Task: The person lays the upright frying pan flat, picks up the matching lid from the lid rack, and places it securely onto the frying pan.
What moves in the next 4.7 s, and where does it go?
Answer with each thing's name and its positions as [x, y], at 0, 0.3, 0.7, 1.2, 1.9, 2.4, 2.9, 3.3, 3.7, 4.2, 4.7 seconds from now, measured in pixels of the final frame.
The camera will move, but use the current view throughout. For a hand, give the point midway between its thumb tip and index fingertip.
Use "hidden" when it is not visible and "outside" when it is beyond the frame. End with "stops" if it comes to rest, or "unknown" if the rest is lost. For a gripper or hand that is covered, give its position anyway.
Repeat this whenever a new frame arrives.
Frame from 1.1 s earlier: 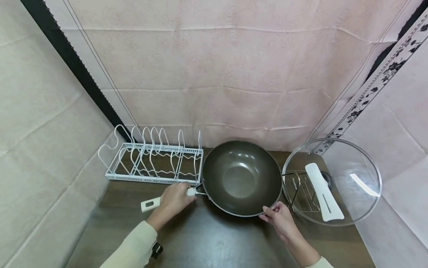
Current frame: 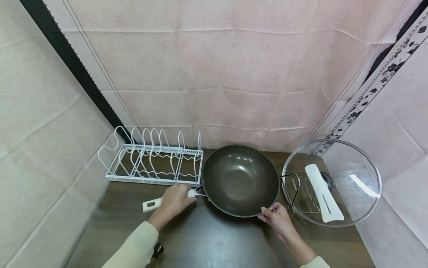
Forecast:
left hand: [191, 198] [192, 197] [192, 197] [193, 195] [194, 194] [195, 187] [196, 186] [199, 186] [205, 184] [216, 185] [228, 185]
right hand: [264, 209] [264, 209] [264, 209] [264, 209] [264, 208] [266, 206] [271, 204] [273, 201] [278, 195] [284, 191] [287, 190]

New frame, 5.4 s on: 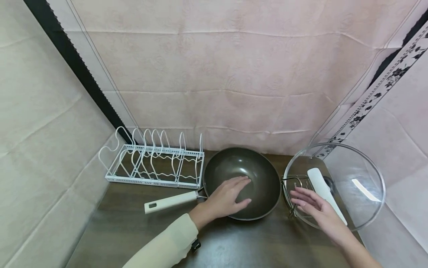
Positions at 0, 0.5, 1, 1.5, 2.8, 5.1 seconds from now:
left hand: [249, 190] [262, 191] [277, 191] [291, 192] [302, 192] unknown
right hand: [295, 195] [302, 196] [308, 194] [311, 192] [328, 188] [341, 194]

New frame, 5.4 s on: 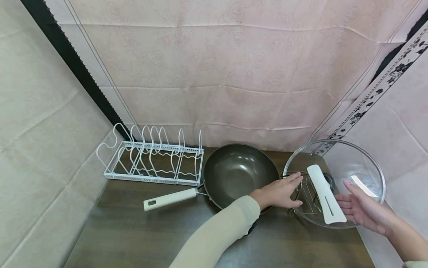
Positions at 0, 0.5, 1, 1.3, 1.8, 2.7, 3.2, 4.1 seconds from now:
right hand: [340, 191] [328, 193] [324, 193] [321, 194] [317, 195] stops

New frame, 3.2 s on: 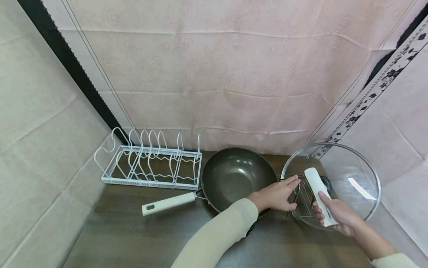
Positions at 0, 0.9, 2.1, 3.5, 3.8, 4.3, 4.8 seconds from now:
glass lid with white handle: [331, 186] [330, 186] [340, 181] [361, 169] [364, 166] [368, 161] [363, 161]
left hand: [297, 192] [297, 192] [297, 191] [297, 188] [295, 189] [287, 190] [277, 189]
right hand: [314, 199] [313, 199] [322, 197] [339, 190] [341, 189] [344, 185] [343, 182]

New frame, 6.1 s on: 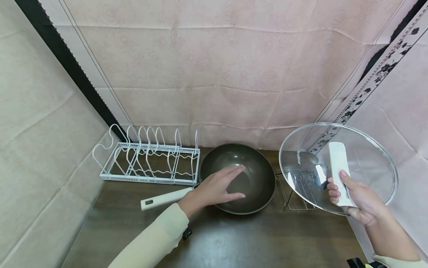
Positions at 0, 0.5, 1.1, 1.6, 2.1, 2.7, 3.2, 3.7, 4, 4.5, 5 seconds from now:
glass lid with white handle: [338, 169] [330, 171] [323, 173] [321, 175] [317, 177] [310, 179] [303, 180] [296, 179] [291, 177] [282, 174] [271, 173]
left hand: [243, 181] [226, 186] [206, 188] [195, 190] [188, 193] [185, 193] stops
right hand: [334, 177] [332, 178] [330, 178] [328, 179] [324, 181] [318, 184] [310, 184] [302, 183] [297, 181] [286, 177] [275, 177]

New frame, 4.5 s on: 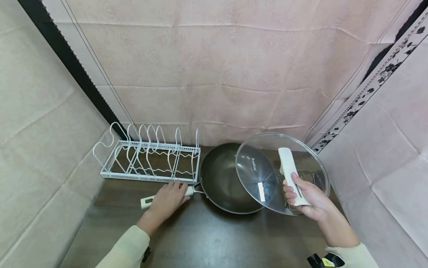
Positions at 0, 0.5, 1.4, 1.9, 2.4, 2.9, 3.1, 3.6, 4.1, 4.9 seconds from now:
glass lid with white handle: [283, 174] [272, 173] [257, 175] [250, 176] [244, 177] [241, 178] stops
right hand: [287, 178] [276, 177] [259, 180] [252, 181] [246, 182] [243, 183] [242, 183] stops

